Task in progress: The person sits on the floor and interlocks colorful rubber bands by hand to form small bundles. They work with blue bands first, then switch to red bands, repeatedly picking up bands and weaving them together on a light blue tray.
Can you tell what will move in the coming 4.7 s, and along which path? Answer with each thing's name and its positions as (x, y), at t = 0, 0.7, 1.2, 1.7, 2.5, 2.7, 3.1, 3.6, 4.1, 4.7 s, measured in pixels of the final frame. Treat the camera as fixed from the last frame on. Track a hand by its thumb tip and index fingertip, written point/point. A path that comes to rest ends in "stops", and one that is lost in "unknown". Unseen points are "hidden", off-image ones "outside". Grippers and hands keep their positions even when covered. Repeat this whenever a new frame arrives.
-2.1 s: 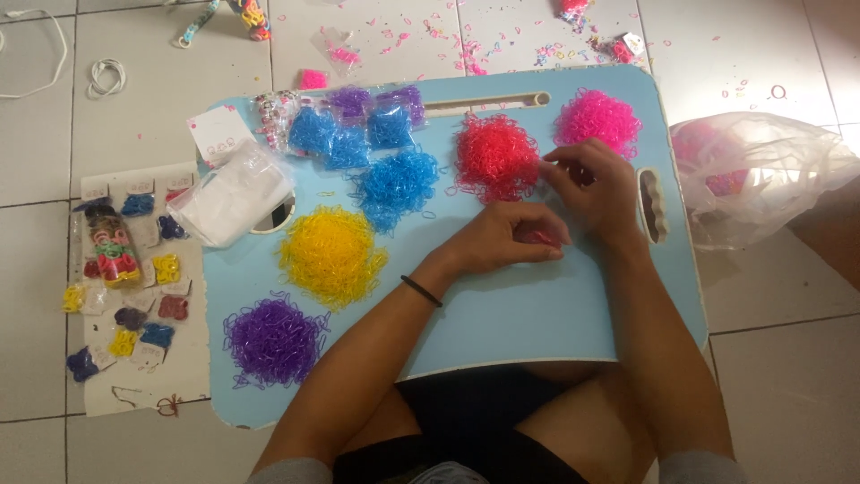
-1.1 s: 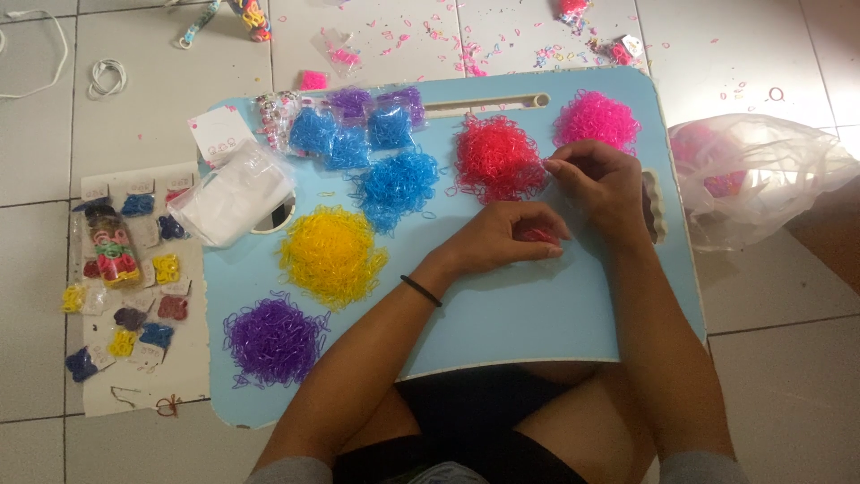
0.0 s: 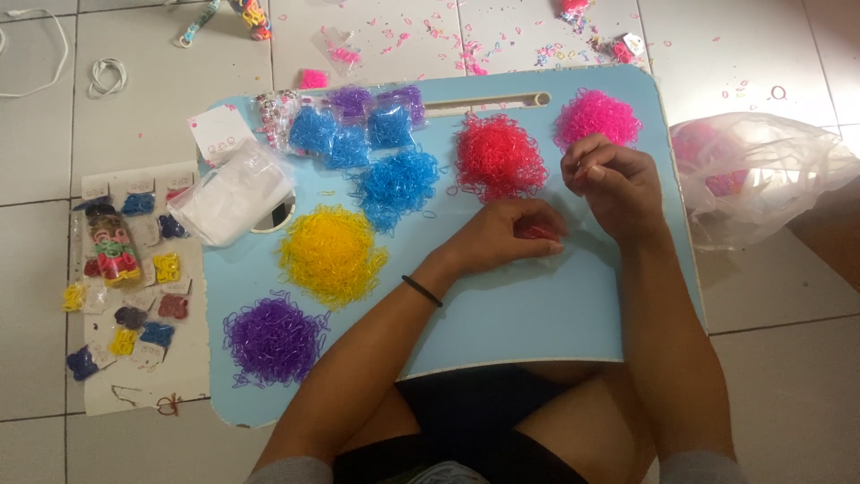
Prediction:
small clear bag of red rubber bands: (542, 235) (542, 235) (544, 234) (549, 235) (555, 241) (554, 240) (555, 239) (551, 235) (548, 234) (555, 253)
left hand: (556, 252)/(564, 230) (556, 252)/(564, 232) (557, 253)/(565, 233) (561, 252)/(568, 223) (556, 236)/(570, 208) (557, 234)/(570, 206) (558, 232)/(571, 206) (559, 234)/(573, 205) (560, 236)/(564, 226) (558, 256)/(569, 245)
right hand: (591, 168)/(582, 172) (594, 168)/(580, 177) (636, 164)/(582, 191) (584, 203)/(559, 237) (571, 199)/(570, 238) (571, 196)/(570, 238) (581, 191)/(565, 225) (579, 191)/(558, 227) (579, 179)/(585, 223) (573, 150)/(572, 149)

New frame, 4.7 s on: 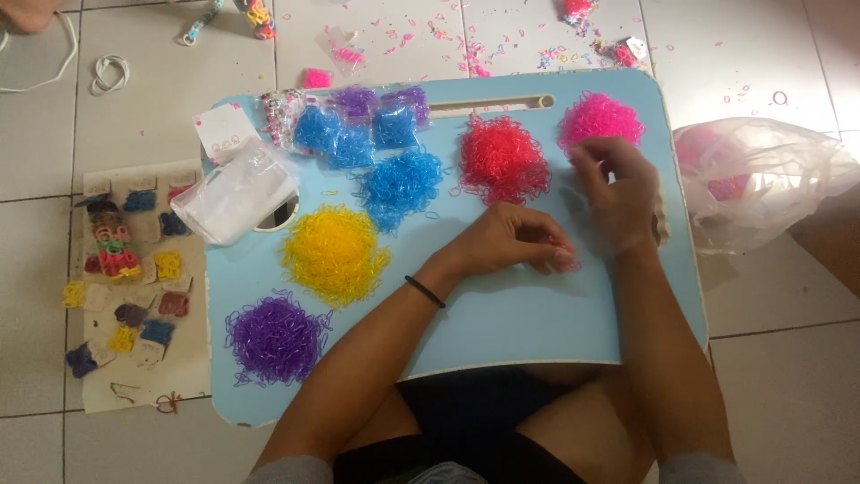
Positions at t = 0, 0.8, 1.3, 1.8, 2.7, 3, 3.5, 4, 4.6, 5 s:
left hand: (561, 258)/(572, 248) (561, 257)/(575, 241) (560, 254)/(573, 240) (560, 253)/(573, 240) (559, 248)/(571, 236) (559, 239)/(570, 227) (560, 240)/(569, 226) (560, 241)/(569, 227) (561, 256)/(575, 244) (561, 256)/(574, 244)
right hand: (577, 152)/(576, 152) (554, 173)/(553, 168) (543, 192)/(544, 184) (553, 181)/(544, 172) (568, 171)/(562, 168) (616, 153)/(603, 157) (614, 170)/(606, 180) (618, 173)/(607, 190) (558, 175)/(555, 196) (566, 158)/(552, 176)

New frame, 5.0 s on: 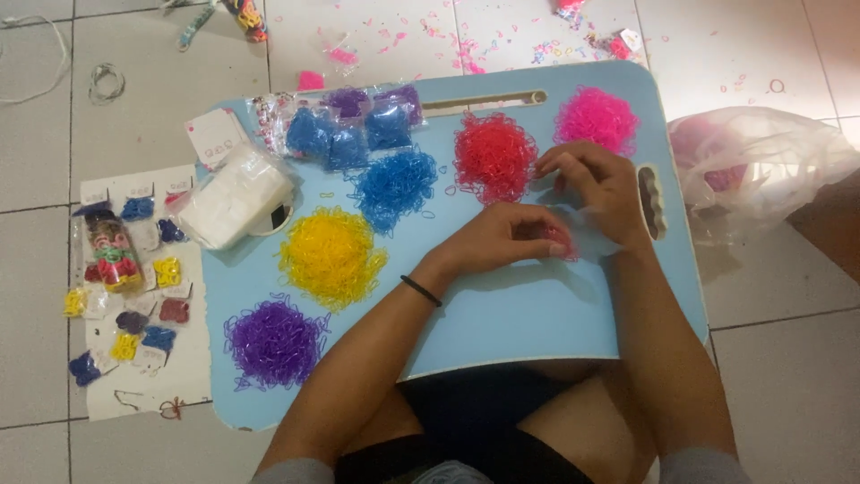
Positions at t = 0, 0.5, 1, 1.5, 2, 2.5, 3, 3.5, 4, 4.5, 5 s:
right hand: (561, 155)/(547, 173) (528, 182)/(534, 167) (531, 176)/(533, 176) (538, 173)/(535, 166) (545, 173)/(539, 164) (589, 151)/(585, 148) (608, 161)/(600, 167) (612, 162)/(594, 178) (614, 162)/(589, 181) (639, 164)/(585, 211) (631, 175)/(579, 223)

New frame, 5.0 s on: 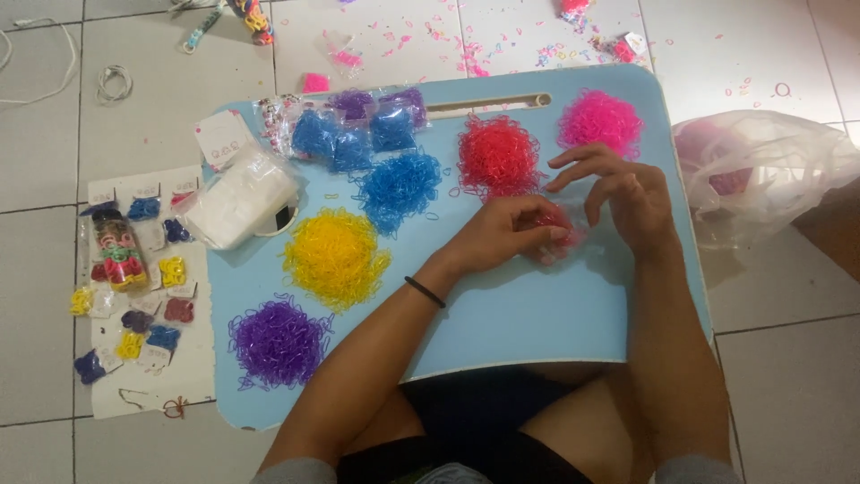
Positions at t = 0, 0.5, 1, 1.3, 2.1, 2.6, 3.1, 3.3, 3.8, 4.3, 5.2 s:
small clear bag of red rubber bands: (560, 233) (561, 233) (562, 234) (557, 231) (547, 199) (540, 193) (538, 191) (549, 185) (545, 189) (483, 294) (487, 298)
left hand: (560, 236)/(570, 225) (559, 236)/(568, 227) (559, 236)/(570, 226) (557, 238)/(567, 220) (544, 200)/(544, 184) (531, 192)/(538, 184) (537, 199)/(532, 181) (539, 197)/(531, 175) (539, 200)/(529, 181) (482, 304)/(474, 289) (478, 305)/(471, 289)
right hand: (633, 175)/(581, 223) (626, 174)/(569, 223) (617, 177)/(578, 225) (619, 177)/(571, 219) (561, 193)/(563, 188) (558, 194)/(559, 189) (554, 191)/(555, 188) (593, 158)/(564, 176) (557, 176)/(561, 184) (546, 176)/(558, 175) (561, 183)/(558, 176)

